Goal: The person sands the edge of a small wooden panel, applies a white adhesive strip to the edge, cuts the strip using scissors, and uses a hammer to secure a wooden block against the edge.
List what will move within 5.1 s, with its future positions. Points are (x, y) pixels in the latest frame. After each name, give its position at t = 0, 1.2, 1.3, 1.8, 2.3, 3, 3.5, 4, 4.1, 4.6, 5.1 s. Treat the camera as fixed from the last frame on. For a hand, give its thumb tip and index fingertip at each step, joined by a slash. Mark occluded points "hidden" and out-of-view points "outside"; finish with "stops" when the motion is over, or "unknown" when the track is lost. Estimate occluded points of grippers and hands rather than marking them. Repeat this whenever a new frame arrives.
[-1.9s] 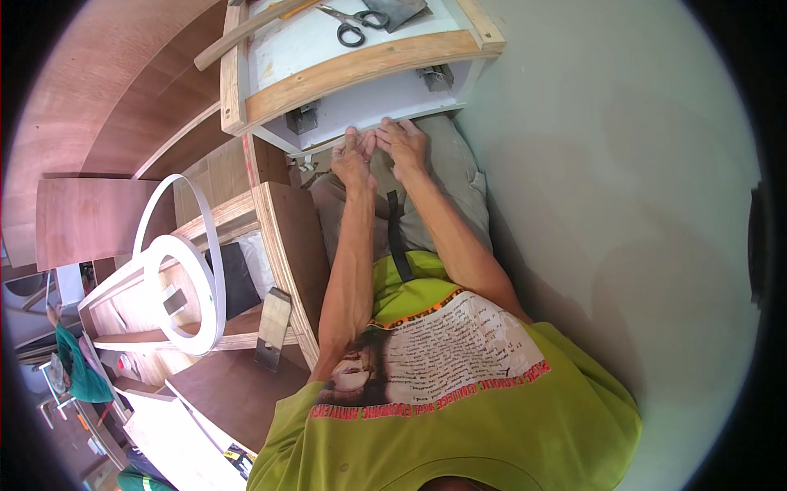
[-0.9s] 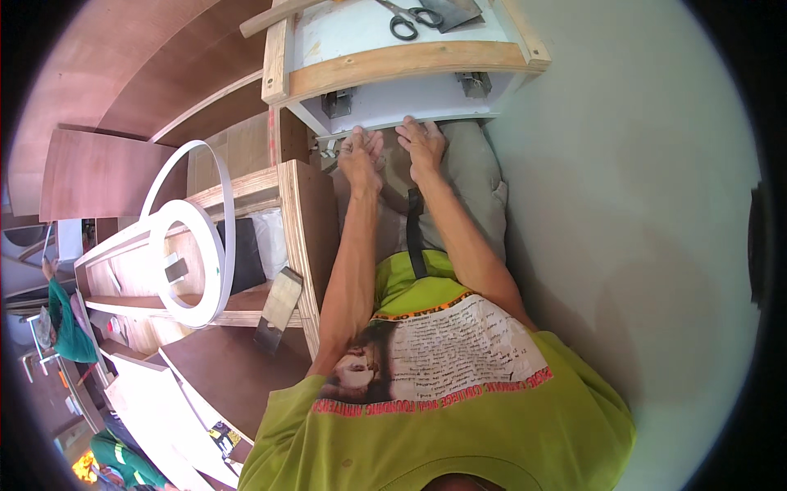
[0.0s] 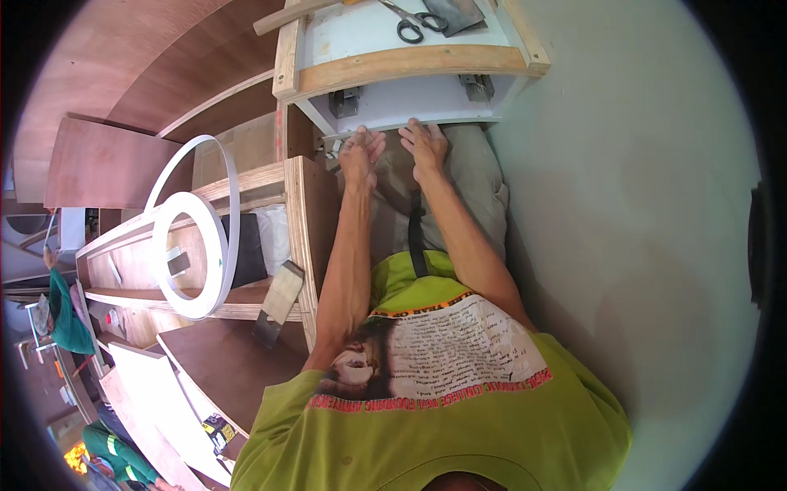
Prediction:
black-handled scissors: (412, 20) (412, 20) (412, 20) (412, 20) (412, 20) (412, 20) (412, 20) (412, 20) (412, 20) (437, 19) (238, 85)
left hand: (359, 127)/(364, 130) (341, 137)/(345, 136) (343, 134)/(347, 135) (347, 132)/(347, 136) (338, 132)/(341, 133) (339, 132)/(342, 132) (343, 135)/(345, 132) (351, 136)/(354, 131) (357, 133)/(360, 128) (366, 133)/(368, 131) (364, 137)/(373, 133)
right hand: (412, 120)/(415, 118) (411, 122)/(412, 119) (412, 122)/(413, 119) (407, 125)/(406, 123) (463, 129)/(480, 123) (477, 122)/(481, 115) (464, 127)/(481, 118) (392, 14)/(395, 1) (420, 18)/(428, 5) (451, 27)/(465, 22) (241, 74)/(238, 52)

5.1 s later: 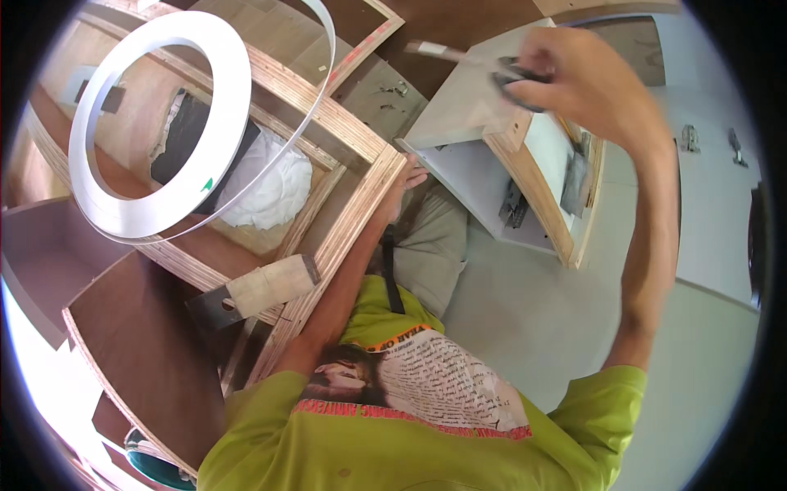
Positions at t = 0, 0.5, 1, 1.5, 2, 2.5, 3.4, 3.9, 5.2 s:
black-handled scissors: (494, 69) (429, 139) (420, 148) (424, 148) (423, 150) (422, 147) (617, 186) (552, 164) hidden
wooden-handled claw hammer: (566, 86) (566, 86) (566, 86) (566, 86) (566, 86) (566, 86) (566, 86) (566, 86) (583, 97)
right hand: (524, 84)/(542, 67) (447, 155)/(460, 119) (429, 156)/(442, 132) (432, 153)/(438, 133) (432, 156)/(441, 134) (426, 150)/(427, 131) (610, 186)/(606, 192) (557, 180)/(561, 182) (595, 111)/(587, 95)

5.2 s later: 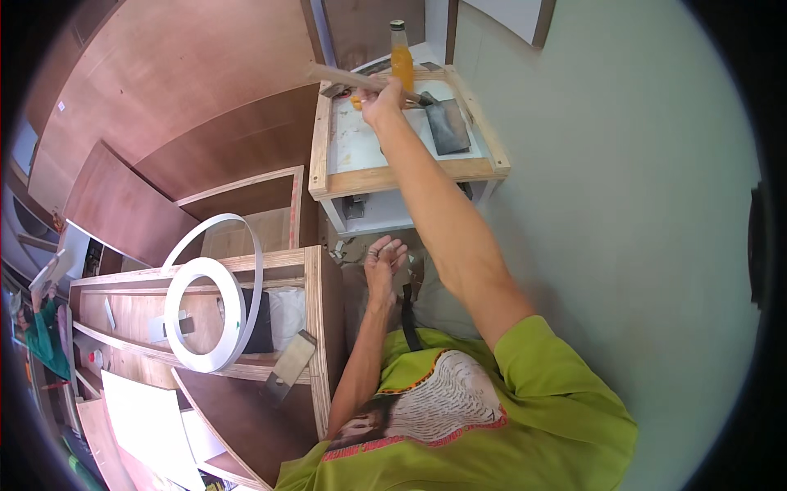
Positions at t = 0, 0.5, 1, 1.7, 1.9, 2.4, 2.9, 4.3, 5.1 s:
wooden-handled claw hammer: (379, 86) (398, 139) (380, 268) (377, 273) (379, 267) (381, 263) (383, 265) (425, 281) (421, 240)
left hand: (390, 247)/(389, 239) (322, 239)/(322, 229) (295, 218)/(296, 211) (303, 216)/(305, 210) stops
right hand: (393, 79)/(383, 79) (378, 100)/(383, 109) (373, 270)/(371, 261) (375, 273)/(367, 262) (376, 268)/(371, 257) (376, 265)/(372, 252) (377, 266)/(377, 256) (448, 255)/(429, 262) (453, 239)/(440, 235)

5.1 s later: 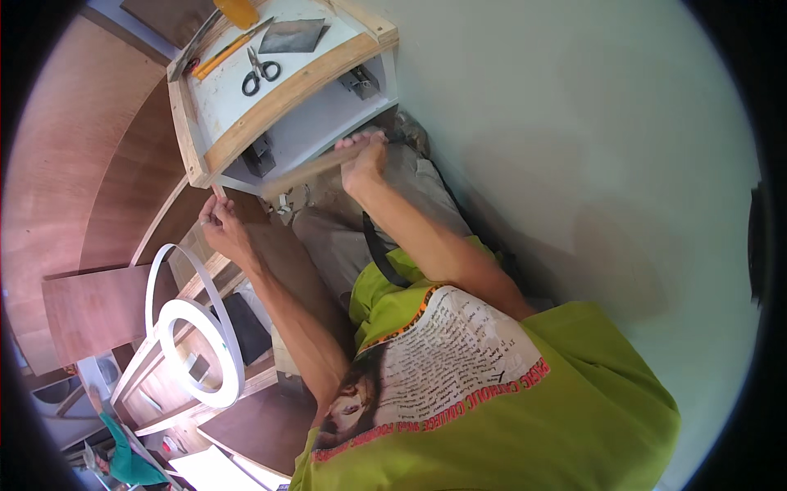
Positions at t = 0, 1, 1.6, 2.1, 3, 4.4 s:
wooden-handled claw hammer: (344, 155) (347, 156) (327, 173) (305, 178) (286, 188) (272, 212)
left hand: (217, 204)/(216, 197) (219, 200)/(218, 194) (220, 201)/(218, 195) (197, 231)/(191, 225) (200, 225)/(195, 220) (201, 223)/(195, 220)
right hand: (382, 135)/(365, 137) (378, 132)/(366, 140) (351, 149)/(340, 157) (330, 150)/(316, 159) (315, 161)/(285, 169) (294, 184)/(268, 198)

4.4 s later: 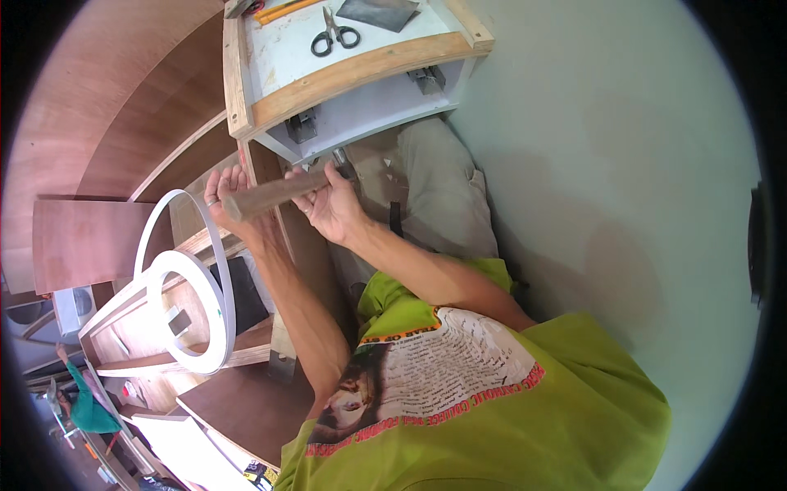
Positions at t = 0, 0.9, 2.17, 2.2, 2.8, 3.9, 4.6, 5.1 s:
wooden-handled claw hammer: (301, 184) (286, 192) (382, 180) (382, 179) (376, 159) (345, 37) (319, 33) (308, 26)
left hand: (222, 178)/(216, 173) (222, 177)/(217, 172) (226, 171)/(225, 163) (226, 171)/(225, 162) (226, 167)/(227, 160) (345, 148)/(340, 145) (342, 142)/(344, 145) (334, 147)/(335, 146)
right hand: (332, 161)/(301, 169) (315, 171)/(300, 177) (370, 195)/(368, 180) (370, 193)/(365, 176) (368, 178)/(344, 167) (327, 64)/(314, 30) (286, 64)/(267, 47) (287, 55)/(266, 42)

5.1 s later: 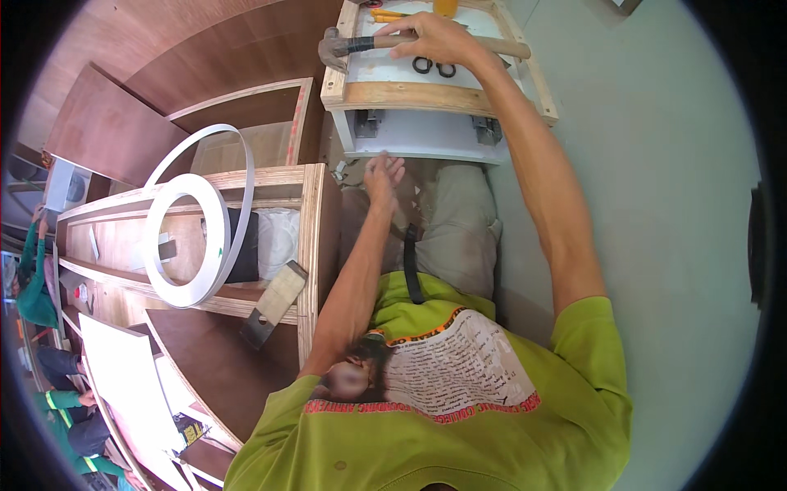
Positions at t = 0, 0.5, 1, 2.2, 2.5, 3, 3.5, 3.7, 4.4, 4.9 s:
yellow utility knife: (389, 17) (389, 17) (389, 17) (389, 17) (389, 17) (389, 17) (389, 17) outside (397, 160) (384, 169)
left hand: (385, 154)/(385, 155) (374, 161)/(372, 155) (373, 165)/(369, 157) (367, 166)/(361, 156) (366, 164)/(360, 157) (371, 166)/(365, 157) (390, 179)/(386, 170) (391, 178)/(388, 171) (402, 188)/(422, 188) (370, 167)/(386, 160)
right hand: (395, 56)/(381, 37) (405, 40)/(399, 24) (534, 390)/(556, 372) (512, 89)/(501, 77) (497, 65)/(492, 52) (444, 18)/(439, 9) (423, 27)/(418, 15) outside (393, 171)/(394, 155) (409, 179)/(402, 154)

